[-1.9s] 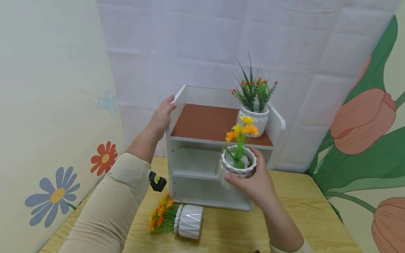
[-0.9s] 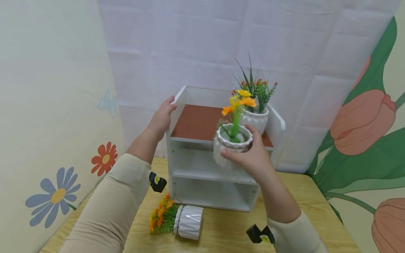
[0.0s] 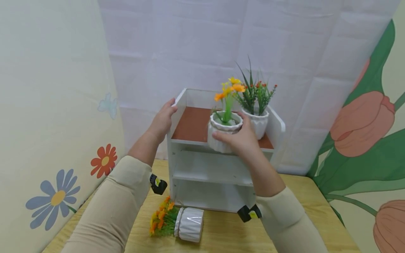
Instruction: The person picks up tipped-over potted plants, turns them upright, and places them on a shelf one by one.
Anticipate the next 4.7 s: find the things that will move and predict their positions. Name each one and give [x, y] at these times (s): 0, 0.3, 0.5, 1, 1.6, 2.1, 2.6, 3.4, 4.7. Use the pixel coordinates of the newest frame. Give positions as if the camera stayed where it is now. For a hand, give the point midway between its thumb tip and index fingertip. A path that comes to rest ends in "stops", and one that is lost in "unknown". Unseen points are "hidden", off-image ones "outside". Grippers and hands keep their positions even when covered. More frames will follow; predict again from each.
white pot with sparse orange and yellow flowers: [224, 128] [224, 123] [223, 123] [222, 120] [220, 117] stops
right hand: [220, 121] [219, 117] [219, 116] [217, 112] [214, 110] [214, 110] [215, 110] [218, 109] [212, 132]

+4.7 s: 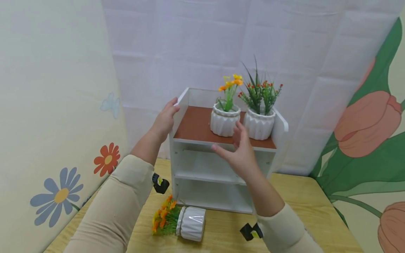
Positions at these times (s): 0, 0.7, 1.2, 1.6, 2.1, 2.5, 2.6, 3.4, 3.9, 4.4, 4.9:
white pot with bushy yellow and orange flowers: [184, 221] [184, 221] [184, 221] [184, 221] [184, 221] [184, 221] [184, 221] [183, 221] [184, 221] [186, 220] [192, 217]
right hand: [218, 132] [204, 153] [196, 169] [187, 184] [179, 201] [173, 213] [172, 215] [172, 220] [174, 220] [176, 219] [183, 215]

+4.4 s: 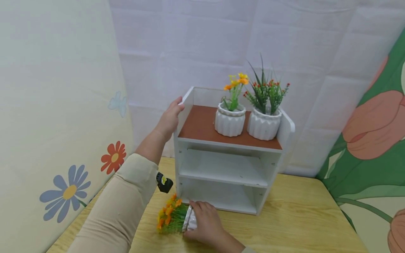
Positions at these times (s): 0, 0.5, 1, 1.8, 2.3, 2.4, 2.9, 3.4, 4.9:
white pot with bushy yellow and orange flowers: [189, 219] [195, 216] [200, 214] [209, 215] [214, 219] [215, 220] [215, 219] [215, 220] [214, 208]
right hand: [180, 218] [187, 215] [193, 215] [206, 216] unknown

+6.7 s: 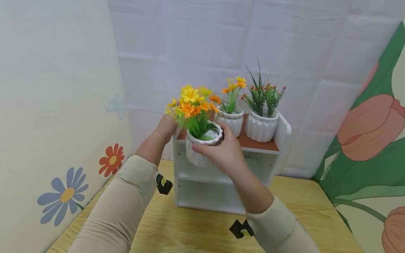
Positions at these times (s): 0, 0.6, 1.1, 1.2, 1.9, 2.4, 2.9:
white pot with bushy yellow and orange flowers: [202, 136] [198, 122] [197, 118] [197, 117] [196, 113] [196, 113] hidden
right hand: [197, 132] [192, 116] [191, 113] [191, 112] [190, 109] [190, 108] unknown

